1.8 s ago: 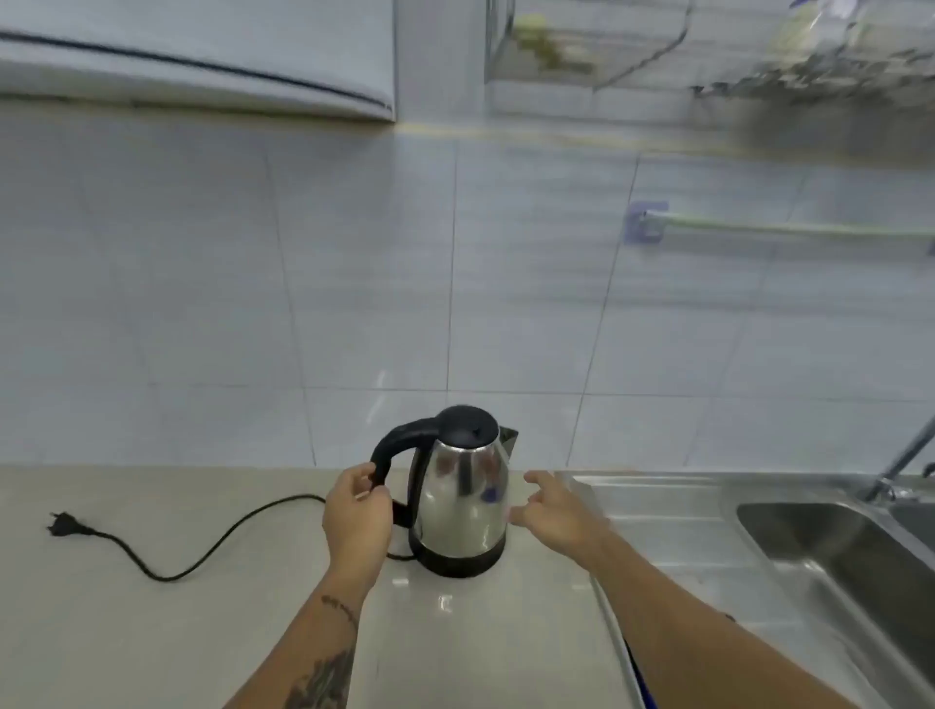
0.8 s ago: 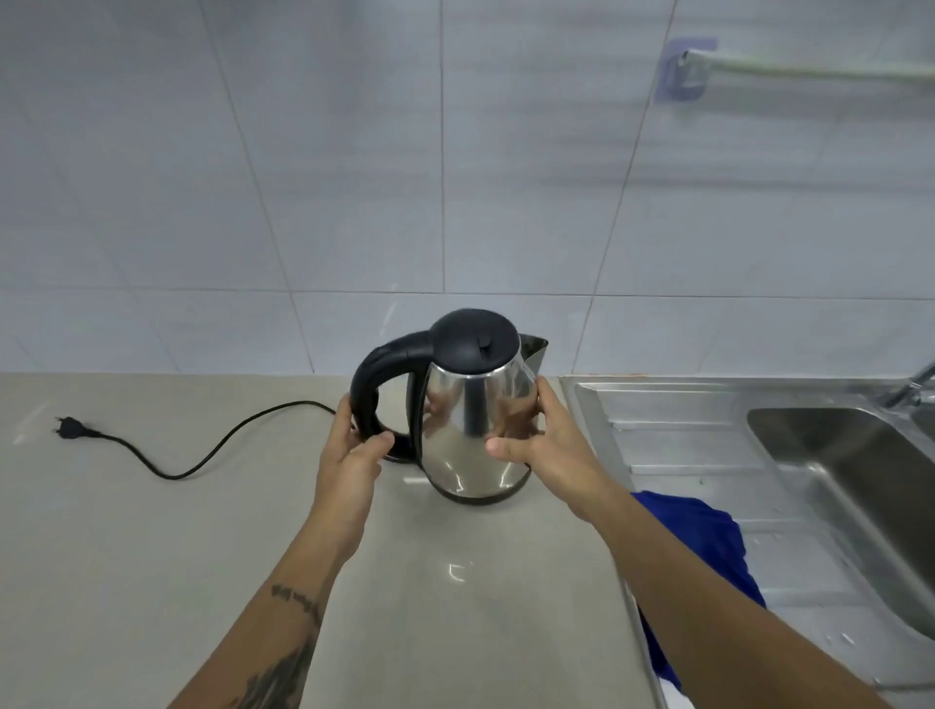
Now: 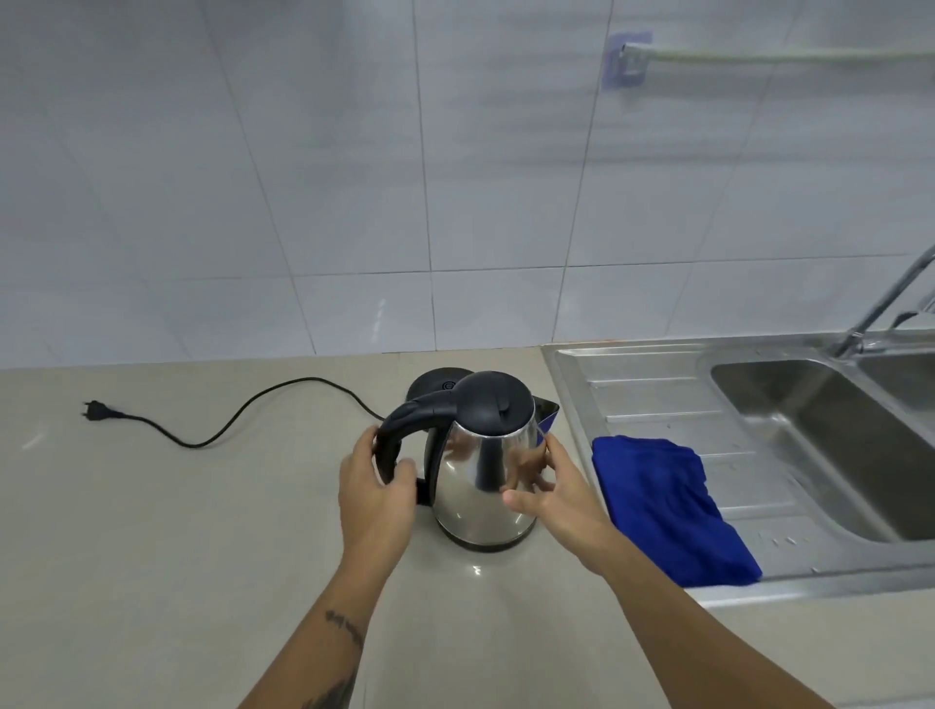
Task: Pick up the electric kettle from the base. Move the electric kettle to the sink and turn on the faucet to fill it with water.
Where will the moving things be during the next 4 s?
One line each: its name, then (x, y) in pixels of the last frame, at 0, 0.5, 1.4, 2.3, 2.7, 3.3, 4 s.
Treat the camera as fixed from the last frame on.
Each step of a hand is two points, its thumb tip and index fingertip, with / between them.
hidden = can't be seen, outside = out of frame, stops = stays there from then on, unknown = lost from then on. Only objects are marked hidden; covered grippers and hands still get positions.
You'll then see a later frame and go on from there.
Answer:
stainless steel electric kettle: (486, 462) (499, 468) (501, 469) (671, 429) outside outside outside
left hand: (406, 458)/(397, 420) (520, 405)/(478, 387) (398, 388)/(418, 401) (580, 376)/(567, 343) (889, 355)/(893, 316) outside (878, 377)/(868, 367)
right hand: (500, 500)/(516, 454) (512, 474)/(538, 433) (528, 483)/(532, 427) (723, 464)/(713, 433) outside outside outside

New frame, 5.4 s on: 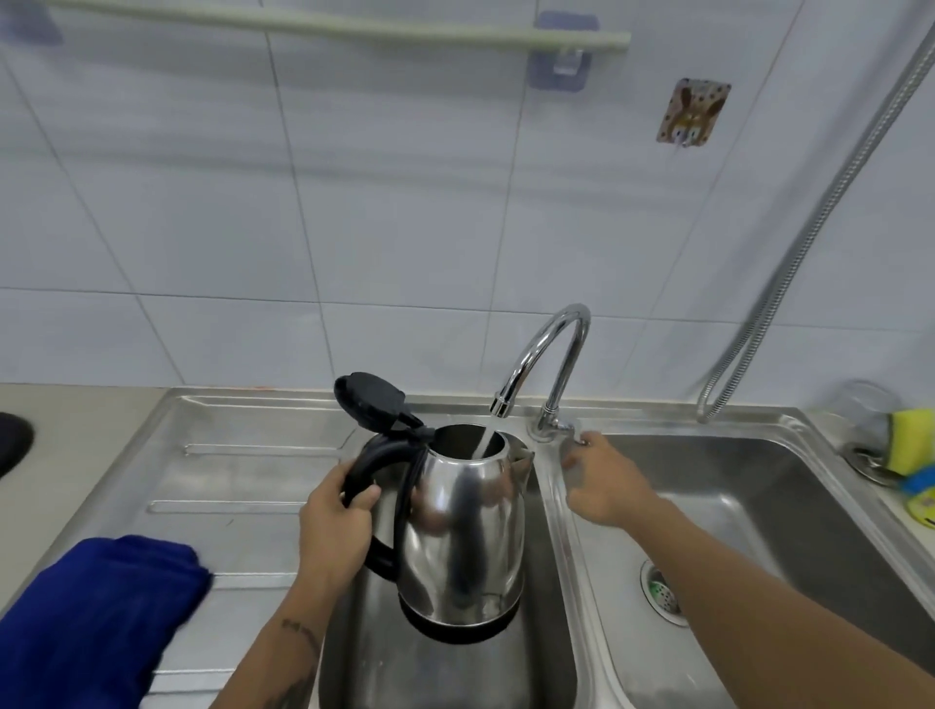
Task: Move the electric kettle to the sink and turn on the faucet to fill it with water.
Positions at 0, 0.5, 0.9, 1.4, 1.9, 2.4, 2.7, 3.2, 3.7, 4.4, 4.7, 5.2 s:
stainless steel electric kettle: (462, 531) (475, 544) (461, 549) (464, 540) (453, 557) (452, 550) (460, 543) (465, 543) (465, 537) (467, 537) (467, 539) (462, 533)
left hand: (370, 490)/(376, 466) (370, 509)/(374, 488) (357, 514)/(360, 492) (367, 497)/(373, 473) (358, 506)/(360, 480) (359, 504)/(353, 475) (364, 501)/(360, 471) (369, 498)/(364, 469) (373, 496)/(367, 471) (373, 496)/(365, 469) (381, 496)/(369, 469) (373, 492)/(374, 468)
right hand: (575, 489)/(561, 472) (591, 523)/(563, 501) (539, 530)/(518, 488) (486, 557)/(498, 484) (481, 574)/(494, 534) (483, 562)/(487, 519) (489, 552)/(495, 512) (495, 545)/(504, 507) (497, 532)/(513, 509) (498, 530)/(516, 509) (498, 534)/(515, 513) (572, 497)/(562, 461)

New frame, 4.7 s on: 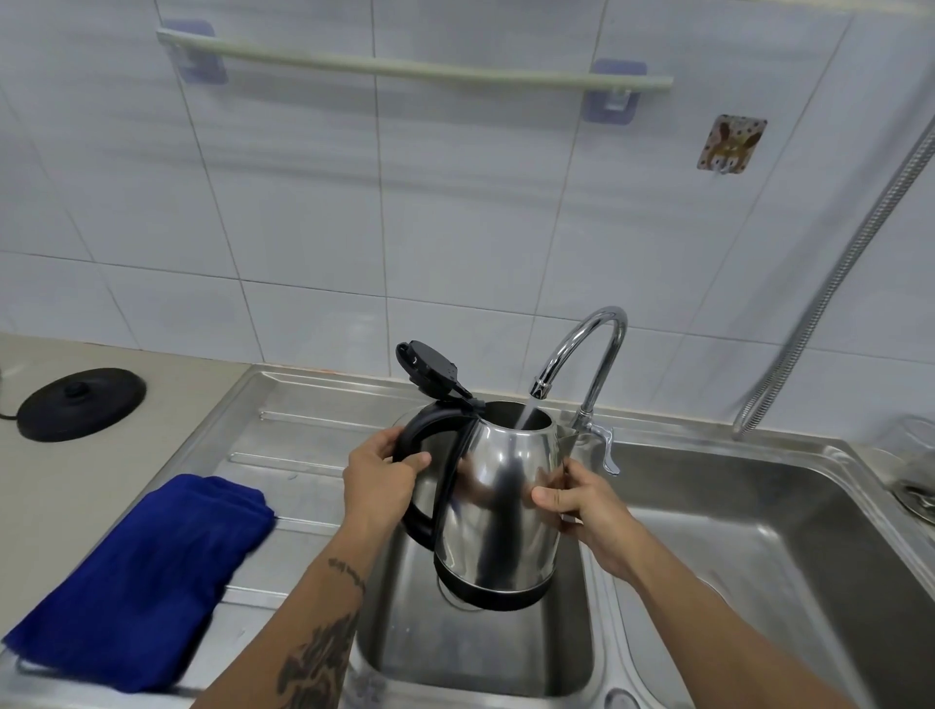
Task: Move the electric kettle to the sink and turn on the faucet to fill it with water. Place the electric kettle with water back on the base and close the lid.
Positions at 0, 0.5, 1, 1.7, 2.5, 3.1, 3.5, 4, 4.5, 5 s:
stainless steel electric kettle: (500, 503) (495, 502) (505, 489) (494, 491) (429, 590) outside outside outside outside outside
chrome faucet lever: (608, 450) (608, 445) (609, 420) (617, 409) stops
left hand: (428, 457)/(419, 435) (421, 456)/(423, 436) (429, 443)/(433, 424) (415, 448)/(418, 429) (299, 528)/(296, 494) outside outside outside outside outside
right hand: (528, 501)/(545, 484) (600, 491)/(593, 459) (615, 419)/(611, 409) (609, 451)/(629, 426) (455, 619)/(474, 567) outside/(48, 587) outside outside outside outside

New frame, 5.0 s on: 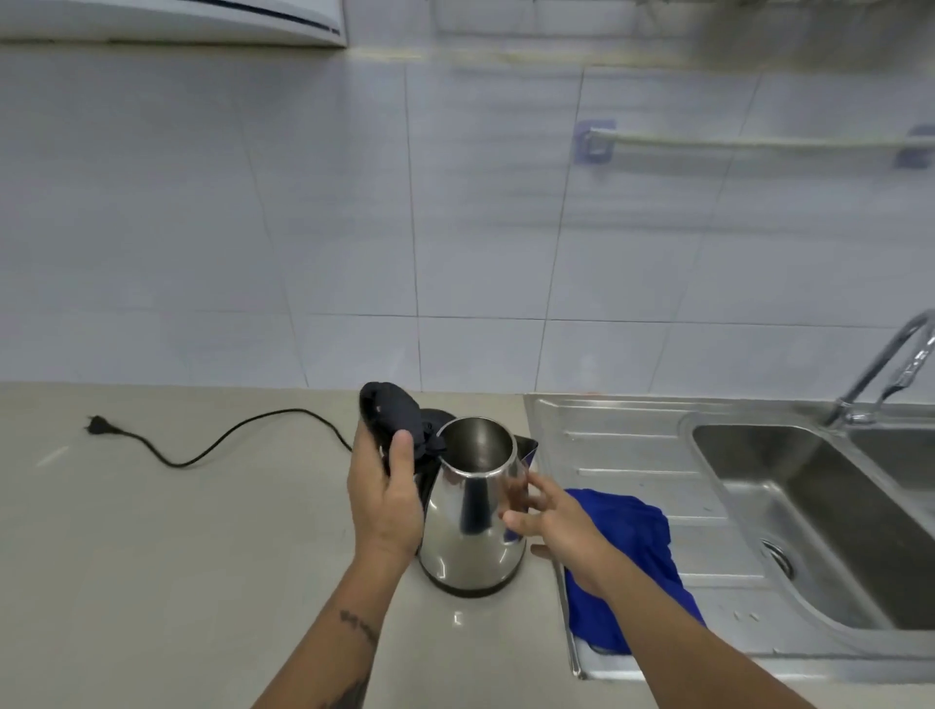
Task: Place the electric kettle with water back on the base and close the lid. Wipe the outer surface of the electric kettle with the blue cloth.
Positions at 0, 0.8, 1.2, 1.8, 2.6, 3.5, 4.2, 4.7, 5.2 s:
stainless steel electric kettle: (472, 506) (480, 501) (480, 498) (484, 485) (491, 490) (480, 483) (484, 478) (486, 480) (475, 481)
blue cloth: (628, 566) (628, 566) (628, 566) (626, 565) (540, 507) (519, 476) (523, 471) (522, 526) (514, 530)
left hand: (402, 433)/(397, 400) (498, 470)/(493, 429) (491, 452)/(485, 427) (427, 476)/(432, 434) (438, 482)/(455, 435) (468, 486)/(469, 438) (468, 488)/(470, 441) (499, 449)/(492, 416) (470, 445)/(480, 417)
right hand: (504, 521)/(515, 470) (486, 517)/(511, 472) (489, 507)/(500, 468) (566, 568)/(601, 518) (556, 483)/(551, 436) (493, 483)/(541, 427) (530, 486)/(525, 413) (536, 517)/(533, 456) (523, 531)/(515, 466)

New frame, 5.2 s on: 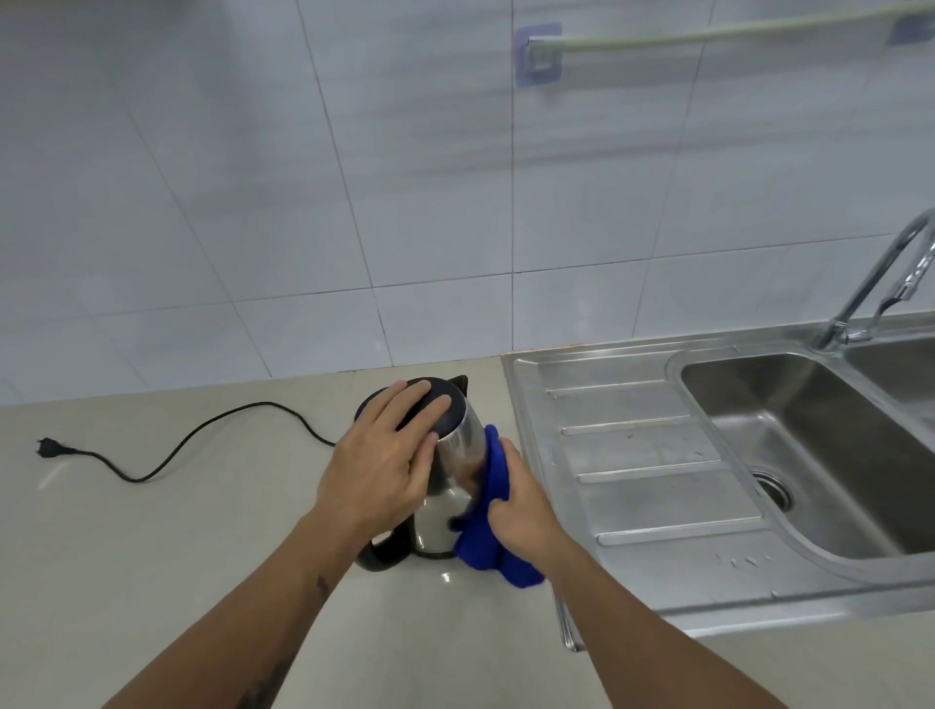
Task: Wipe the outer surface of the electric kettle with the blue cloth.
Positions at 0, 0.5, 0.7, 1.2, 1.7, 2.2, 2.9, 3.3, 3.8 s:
stainless steel electric kettle: (435, 471) (423, 470) (431, 470) (441, 473) (443, 480) (444, 487) (443, 492) (455, 483) (450, 483)
blue cloth: (489, 512) (476, 488) (479, 506) (492, 482) (489, 489) (506, 479) (513, 482) (519, 460) (532, 462)
left hand: (425, 432)/(436, 399) (443, 397)/(422, 387) (441, 405)/(431, 392) (445, 399)/(453, 389) (448, 378)/(456, 383) (460, 383)/(467, 401) (439, 412)/(417, 392) (451, 413)/(451, 391) (436, 408)/(447, 396)
right hand: (499, 512)/(485, 443) (498, 491)/(480, 421) (493, 506)/(490, 431) (512, 487)/(494, 430) (501, 481)/(509, 425) (510, 486)/(495, 431) (511, 502)/(480, 436) (498, 481)/(474, 425) (491, 475)/(470, 409)

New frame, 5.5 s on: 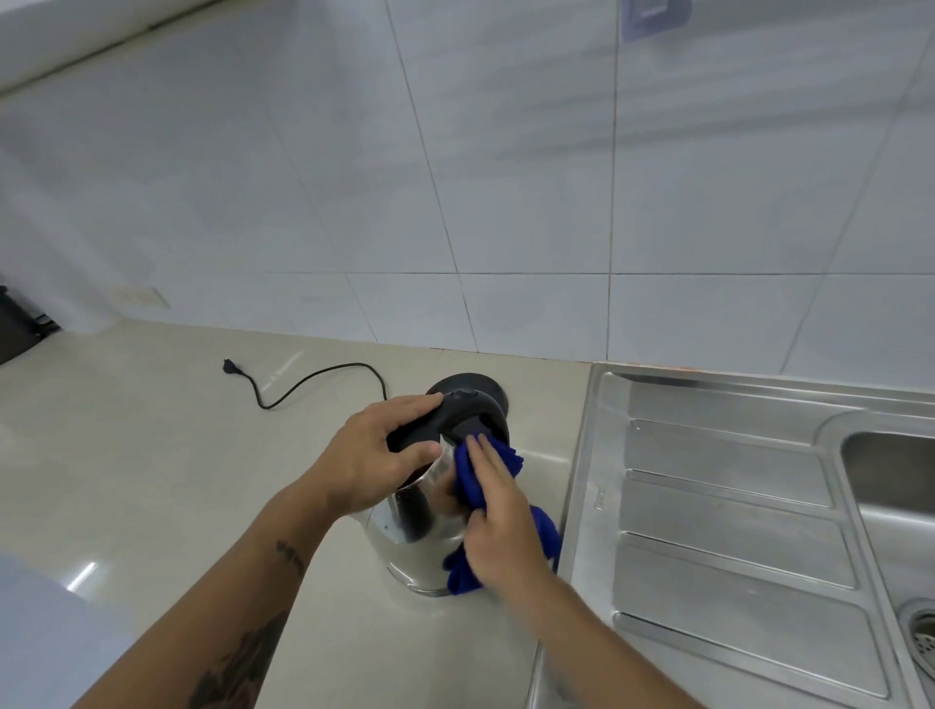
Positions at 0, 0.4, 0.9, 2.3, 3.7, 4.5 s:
stainless steel electric kettle: (422, 500) (416, 501) (412, 497) (391, 520) (417, 469) (415, 467)
blue cloth: (479, 507) (473, 545) (451, 501) (448, 545) (466, 477) (461, 505)
left hand: (439, 449)/(445, 400) (422, 444)/(439, 399) (429, 399)/(411, 375) (395, 448)/(399, 413) (405, 432)/(397, 378) (399, 432)/(401, 374)
right hand: (481, 514)/(470, 436) (486, 510)/(480, 448) (458, 530)/(446, 456) (462, 548)/(467, 474) (456, 488)/(470, 436) (462, 504)/(499, 442)

